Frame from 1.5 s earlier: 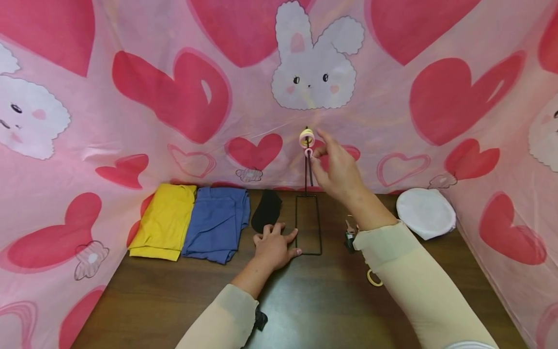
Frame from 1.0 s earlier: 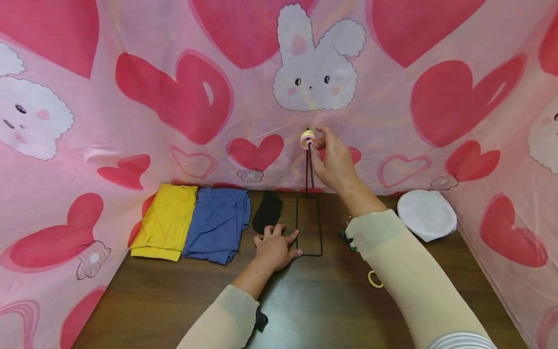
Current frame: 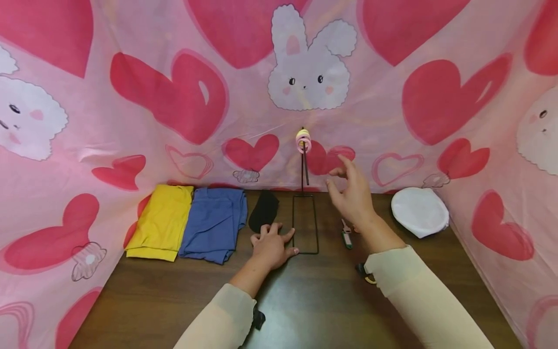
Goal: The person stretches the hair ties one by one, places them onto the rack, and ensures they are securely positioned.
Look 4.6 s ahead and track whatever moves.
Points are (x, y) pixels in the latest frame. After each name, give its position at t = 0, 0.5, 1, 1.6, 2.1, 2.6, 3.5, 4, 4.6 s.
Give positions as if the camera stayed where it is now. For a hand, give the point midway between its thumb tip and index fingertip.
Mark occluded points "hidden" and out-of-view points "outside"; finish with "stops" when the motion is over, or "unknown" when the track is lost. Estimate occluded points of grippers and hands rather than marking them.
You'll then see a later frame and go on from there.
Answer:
yellow hair tie: (371, 276) (371, 276) (371, 276) (371, 276) (371, 276) (370, 273) (348, 260) (331, 232) (318, 203)
right hand: (334, 168) (350, 198) (356, 224) (362, 253) (370, 270) (371, 268) (348, 249) (335, 224) (329, 200)

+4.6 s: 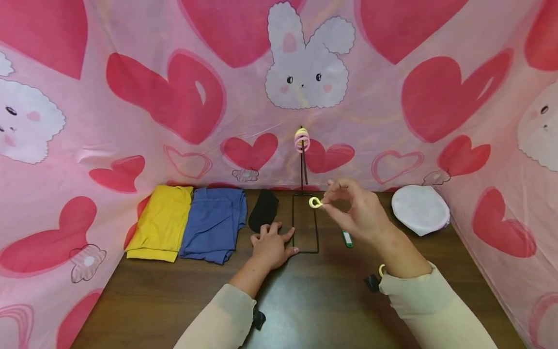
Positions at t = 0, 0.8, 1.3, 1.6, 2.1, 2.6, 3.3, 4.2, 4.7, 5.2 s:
yellow hair tie: (316, 203) (309, 183) (308, 176) (308, 168) (306, 152) (305, 144) stops
right hand: (328, 200) (321, 181) (318, 172) (318, 165) (314, 151) (312, 144) (325, 166) (350, 227) (362, 253) (381, 270)

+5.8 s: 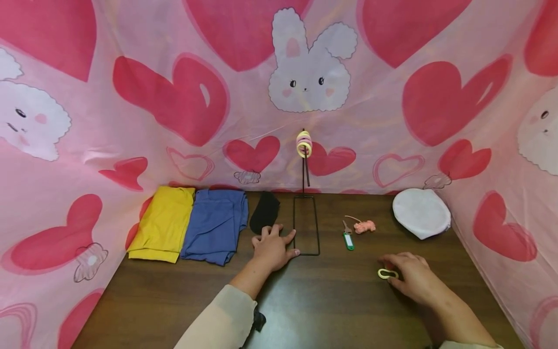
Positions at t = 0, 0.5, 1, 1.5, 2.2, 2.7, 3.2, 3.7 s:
yellow hair tie: (387, 273) (373, 262) (351, 235) (328, 204) (313, 187) (310, 171) (308, 153) (306, 154)
right hand: (386, 273) (373, 260) (356, 236) (337, 206) (323, 190) (319, 172) (315, 155) (314, 151)

